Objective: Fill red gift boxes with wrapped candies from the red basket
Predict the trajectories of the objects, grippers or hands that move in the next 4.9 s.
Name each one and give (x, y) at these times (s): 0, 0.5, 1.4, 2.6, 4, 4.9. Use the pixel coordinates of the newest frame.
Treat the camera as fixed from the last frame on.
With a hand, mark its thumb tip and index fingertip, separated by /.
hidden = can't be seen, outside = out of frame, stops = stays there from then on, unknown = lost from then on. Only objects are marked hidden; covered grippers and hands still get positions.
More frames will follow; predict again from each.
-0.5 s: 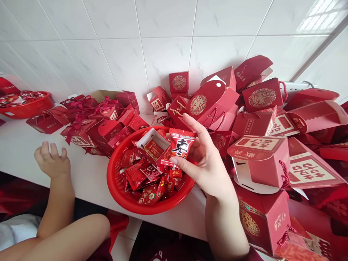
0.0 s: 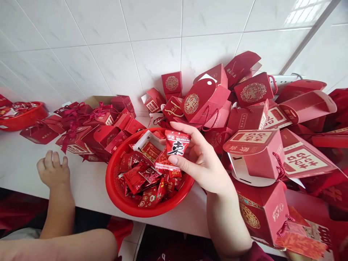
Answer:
small red gift box with gold emblem and cord handle: (151, 149) (151, 149) (151, 149) (149, 142) (149, 146) (154, 146)
bright red candy packet with black character: (175, 149) (182, 185) (151, 125) hidden hidden hidden
right hand: (170, 158)/(171, 123) (170, 194)/(165, 141) (174, 136)/(173, 130) (180, 152)/(175, 155) (174, 166)/(170, 162) (178, 152)/(182, 153)

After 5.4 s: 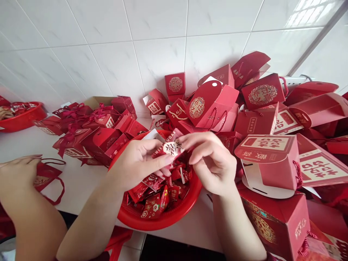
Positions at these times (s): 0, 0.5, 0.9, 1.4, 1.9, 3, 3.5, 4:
small red gift box with gold emblem and cord handle: (154, 138) (154, 138) (154, 138) hidden hidden (158, 156) (156, 139) (154, 137)
dark red Sweet Sugar candy packet: (172, 147) (188, 151) (182, 146) (177, 141) (171, 137) hidden hidden hidden
left hand: (178, 163)/(176, 168) (184, 151)/(179, 162) (172, 142)/(169, 157) (169, 144)/(170, 148) (166, 143)/(168, 132) (144, 154)/(162, 135) (140, 125)/(142, 120) (138, 128)/(141, 122)
right hand: (193, 161)/(193, 175) (198, 144)/(195, 165) (191, 140)/(187, 155) (187, 138)/(184, 149) (183, 136)/(179, 144) (172, 150)/(167, 143) (186, 150)/(181, 149) (180, 180)/(173, 172)

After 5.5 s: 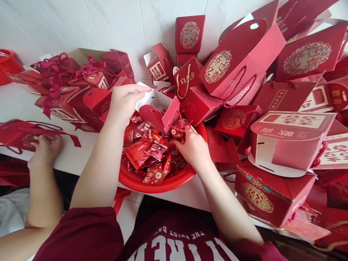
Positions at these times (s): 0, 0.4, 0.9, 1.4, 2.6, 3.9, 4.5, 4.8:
small red gift box with gold emblem and cord handle: (159, 111) (160, 112) (170, 120) (165, 118) (171, 134) (177, 139) (176, 136) (176, 135)
left hand: (144, 96)/(151, 89) (143, 94)/(150, 88) (153, 97)/(167, 96) (147, 87)/(154, 77) (171, 116)/(179, 111) (165, 159)/(183, 121) (170, 154)/(184, 120) (164, 158)/(185, 126)
right hand: (176, 140)/(182, 134) (174, 137)/(180, 128) (169, 143)/(178, 124) (164, 145)/(186, 121) (182, 144)/(178, 146) (196, 142)/(202, 122) (177, 162)/(181, 148) (170, 169)/(179, 148)

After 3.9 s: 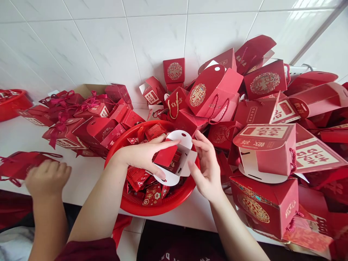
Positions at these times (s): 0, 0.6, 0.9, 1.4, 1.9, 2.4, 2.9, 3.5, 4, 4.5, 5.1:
small red gift box with gold emblem and cord handle: (174, 157) (172, 155) (173, 155) (173, 155) (170, 156) (171, 150) (158, 130) (170, 132) (171, 134) (168, 136) (157, 138)
left hand: (164, 178)/(178, 140) (168, 173)/(179, 139) (164, 177)/(180, 145) (165, 160)/(176, 139) (164, 168)/(174, 148) (164, 162)/(173, 144) (147, 113)/(157, 119) (153, 121)/(160, 114) (161, 138)/(157, 103) (167, 132)/(165, 109) (165, 139)/(153, 115)
right hand: (189, 160)/(192, 142) (175, 180)/(178, 166) (169, 188)/(176, 166) (174, 172)/(190, 143) (172, 174)/(172, 152) (175, 168)/(177, 145) (172, 150)/(176, 127) (169, 155)/(192, 126) (176, 157)/(195, 127) (165, 161)/(172, 143) (192, 157)/(187, 157)

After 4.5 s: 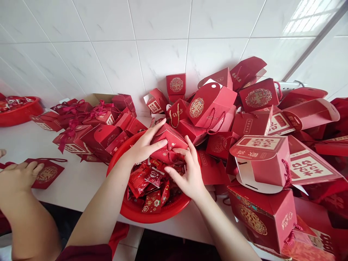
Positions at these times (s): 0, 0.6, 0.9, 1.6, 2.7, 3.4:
small red gift box with gold emblem and cord handle: (169, 144) (158, 146) (165, 164) (173, 174) (174, 167) (180, 164)
left hand: (168, 141)/(167, 119) (167, 147)/(156, 124) (160, 148)/(159, 146) (149, 143)/(146, 150) (173, 158)/(177, 143) (173, 176)/(188, 151)
right hand: (166, 167)/(173, 151) (191, 164)/(187, 165) (187, 167)/(185, 168) (197, 158)/(195, 157) (174, 184)/(180, 152) (196, 165)/(198, 152)

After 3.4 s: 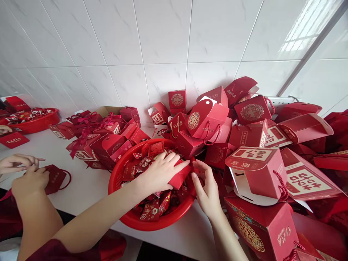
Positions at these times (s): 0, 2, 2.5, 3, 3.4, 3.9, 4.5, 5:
small red gift box with gold emblem and cord handle: (179, 173) (149, 124) (149, 124) (150, 124) (149, 124) stops
red gift box with rounded flap and gold emblem: (206, 118) (206, 118) (206, 118) (206, 118) (206, 118) (206, 118) (206, 117) (190, 132)
left hand: (172, 185)/(187, 161) (153, 127)/(151, 122) unknown
right hand: (195, 174)/(196, 162) (191, 187)/(187, 183) stops

